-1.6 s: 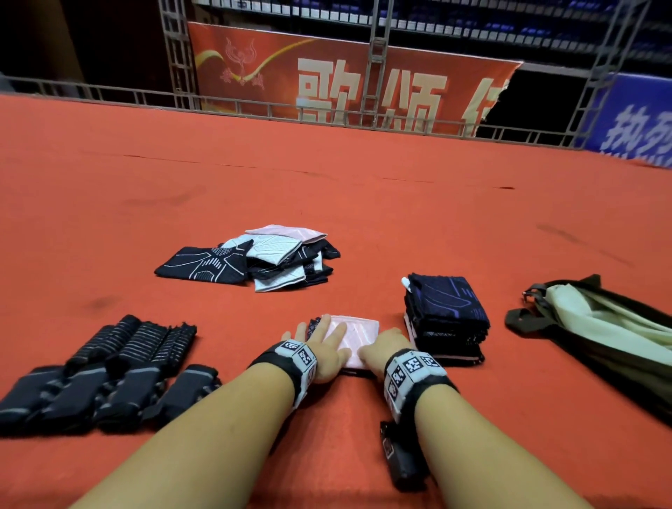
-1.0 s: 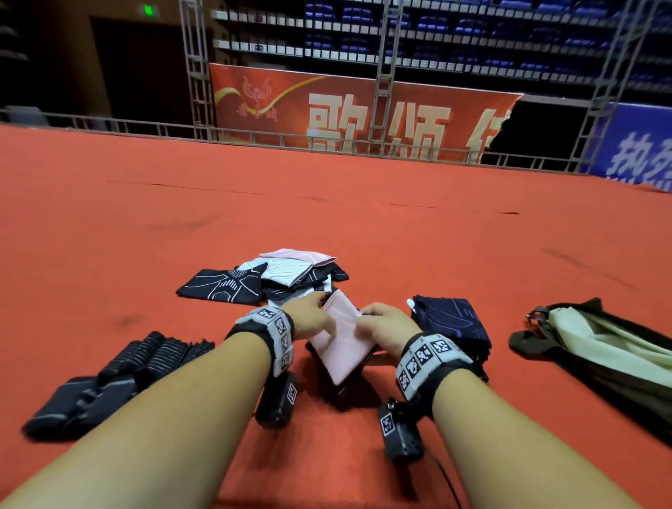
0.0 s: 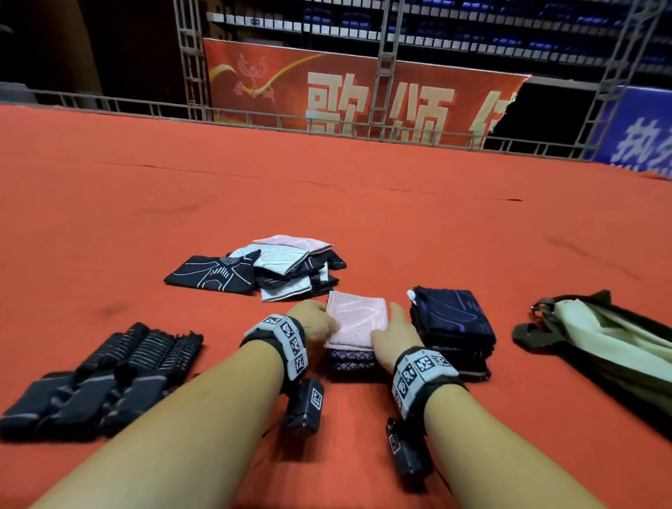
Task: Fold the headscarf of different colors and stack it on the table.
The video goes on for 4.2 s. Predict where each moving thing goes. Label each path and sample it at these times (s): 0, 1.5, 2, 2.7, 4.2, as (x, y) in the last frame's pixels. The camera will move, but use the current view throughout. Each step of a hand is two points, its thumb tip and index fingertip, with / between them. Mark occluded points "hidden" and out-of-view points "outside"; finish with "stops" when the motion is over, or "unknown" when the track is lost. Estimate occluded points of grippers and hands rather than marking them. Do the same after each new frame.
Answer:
pink headscarf: (356, 319) hidden (359, 340) stops
white patterned headscarf: (273, 257) (274, 250) (287, 224) (337, 253) (306, 431)
left hand: (340, 334)/(339, 329) (280, 286)/(279, 280) (267, 247)/(282, 232) (312, 209)/(317, 192) (274, 417)/(281, 408)
right hand: (380, 333)/(387, 306) (312, 298)/(314, 290) (323, 288)/(326, 280) (362, 245)/(353, 249) (358, 432)/(333, 405)

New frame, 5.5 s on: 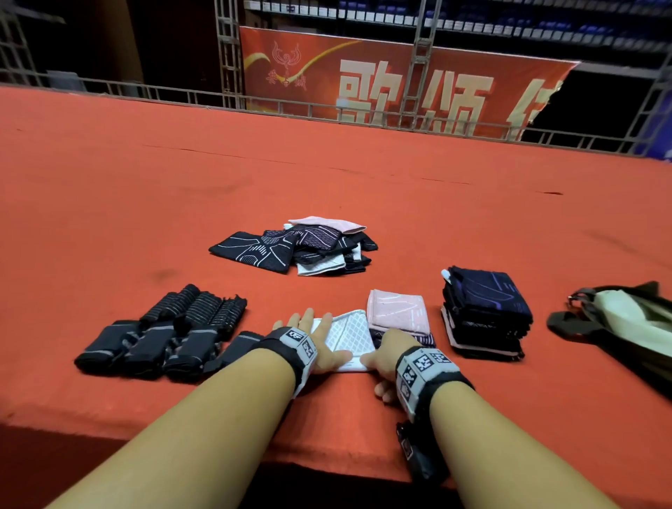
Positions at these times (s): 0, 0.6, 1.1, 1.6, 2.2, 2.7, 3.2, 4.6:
white patterned headscarf: (346, 338) (343, 334) (342, 321) (389, 266) (394, 293) (398, 302) (398, 298) (405, 307)
left hand: (348, 353)/(327, 313) (353, 355)/(325, 316) (352, 296)/(333, 312) (367, 270)/(371, 262) (377, 272)/(365, 277) (395, 313)/(391, 289) (407, 330)/(394, 291) (282, 277)/(277, 276)
right hand: (368, 357)/(380, 361) (347, 377)/(354, 362) (374, 305)/(361, 300) (421, 266)/(409, 268) (419, 299)/(419, 293) (402, 306)/(408, 285) (385, 298)/(404, 292) (323, 283)/(330, 271)

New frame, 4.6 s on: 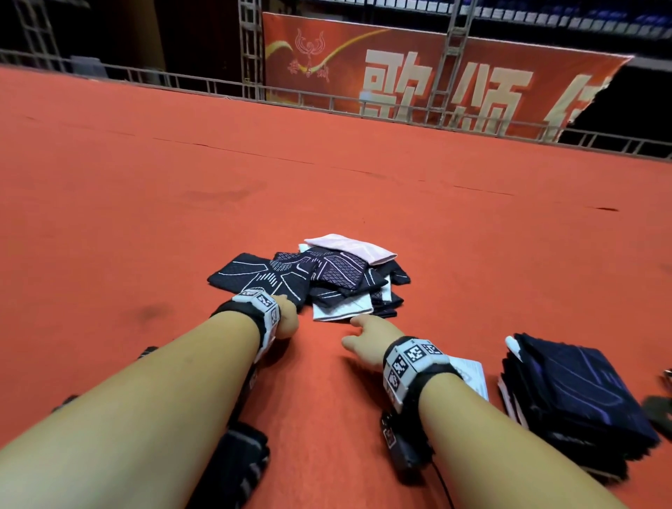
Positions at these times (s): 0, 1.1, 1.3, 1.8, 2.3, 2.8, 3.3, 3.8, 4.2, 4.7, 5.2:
black headscarf with white lines: (262, 276) (409, 351) (435, 393) (407, 492) (405, 483) (407, 481) (424, 432) (409, 498) (407, 495) (419, 446) (415, 480)
left hand: (293, 323)/(288, 317) (405, 302)/(385, 267) (398, 386)/(403, 336) (343, 438)/(355, 413) (337, 502)/(374, 491) (361, 489)/(373, 485) (390, 416)/(363, 424) outside/(376, 508) (355, 506)/(368, 492) (372, 461)/(362, 486) (384, 504)/outside
right hand: (345, 338)/(353, 318) (449, 360)/(453, 347) (470, 395)/(472, 379) (457, 495)/(462, 472) outside/(440, 506) outside/(440, 501) (487, 429)/(495, 451) outside/(461, 491) outside (457, 489)/outside (439, 506)/outside

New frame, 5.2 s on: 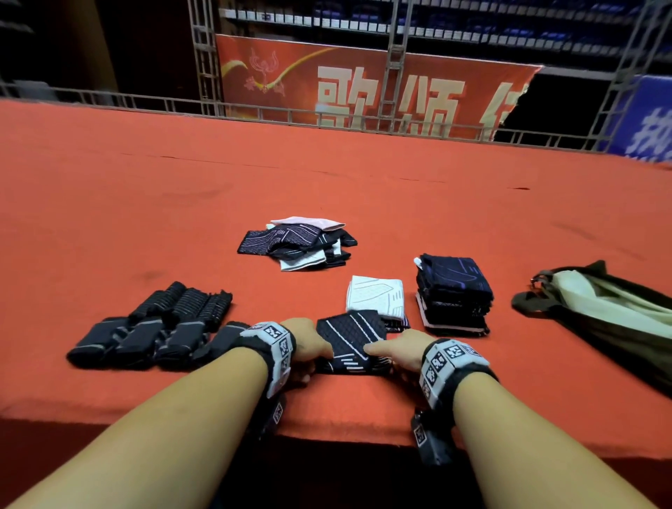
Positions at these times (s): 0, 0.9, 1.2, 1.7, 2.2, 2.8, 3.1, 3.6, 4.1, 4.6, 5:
black headscarf with white lines: (353, 341) (361, 346) (363, 346) (357, 330) (380, 274) (374, 283) (374, 285) (373, 284) (368, 292) stops
purple lattice-patterned headscarf: (279, 239) (279, 239) (279, 239) (279, 239) (279, 239) (279, 239) (279, 239) (279, 239) (279, 239) (281, 236) (302, 226)
left hand: (331, 351)/(318, 359) (360, 360)/(347, 326) (361, 360)/(348, 327) (346, 337)/(338, 298) (360, 278)/(353, 272) (364, 284)/(358, 264) (368, 292)/(361, 275) (367, 297)/(360, 279) (301, 253)/(292, 250) (295, 255)/(290, 249) (290, 212)/(300, 209)
right hand: (366, 348)/(386, 361) (377, 363)/(397, 369) (388, 375)/(396, 370) (373, 346)/(375, 336) (402, 259)/(402, 241) (391, 290)/(387, 289) (370, 288)/(380, 281) (368, 290)/(383, 282) (354, 258)/(353, 256) (333, 262)/(336, 261) (344, 250)/(347, 253)

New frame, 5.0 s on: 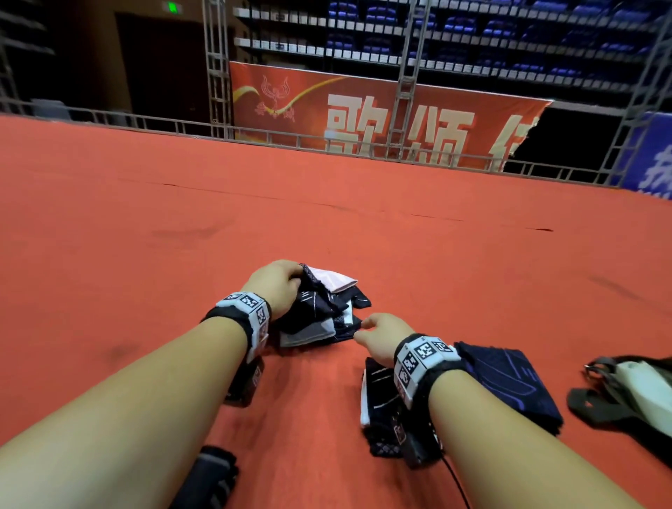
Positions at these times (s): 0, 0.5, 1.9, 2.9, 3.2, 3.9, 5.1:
purple lattice-patterned headscarf: (308, 294) (351, 333) (341, 459) (340, 469) (340, 493) (349, 474) (349, 483)
left hand: (294, 281)/(306, 275) (318, 323)/(335, 295) (295, 482)/(293, 497) (319, 488)/(293, 506) (304, 507)/outside (352, 496)/(330, 432) (329, 458)/(316, 434)
right hand: (360, 334)/(363, 333) (365, 335)/(368, 352) (375, 497)/(379, 506) (358, 488)/(389, 497) outside (363, 486)/(393, 480) (386, 504)/(386, 451)

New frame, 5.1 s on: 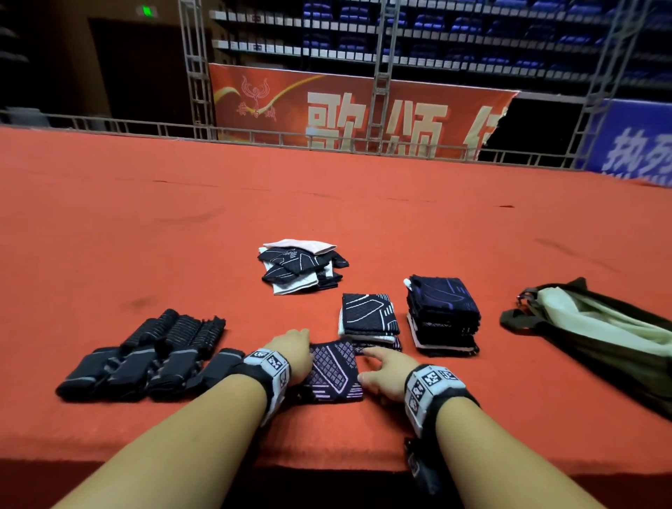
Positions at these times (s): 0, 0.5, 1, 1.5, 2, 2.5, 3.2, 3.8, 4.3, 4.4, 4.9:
purple lattice-patterned headscarf: (331, 370) (343, 338) (367, 282) (362, 304) (365, 303) (354, 305) hidden hidden hidden hidden hidden
black headscarf with thin white lines: (287, 273) (287, 273) (287, 273) (287, 273) (287, 273) (287, 273) (287, 273) (283, 271) (298, 241) (296, 246) (312, 297)
left hand: (315, 355)/(306, 343) (338, 318)/(342, 311) (352, 281)/(352, 284) (351, 298)/(340, 279) (359, 313)/(352, 296) (335, 295)/(326, 288) (288, 292)/(287, 290) (285, 293)/(289, 295) (276, 229)/(293, 220) (279, 222)/(299, 211) (297, 229)/(302, 213)
right hand: (357, 378)/(358, 351) (356, 350)/(353, 351) (387, 280)/(392, 258) (383, 302)/(372, 287) (363, 310)/(366, 297) (360, 299)/(362, 300) (308, 276)/(314, 269) (320, 277)/(322, 275) (323, 267)/(327, 259) (324, 264)/(329, 251) (315, 284)/(315, 285)

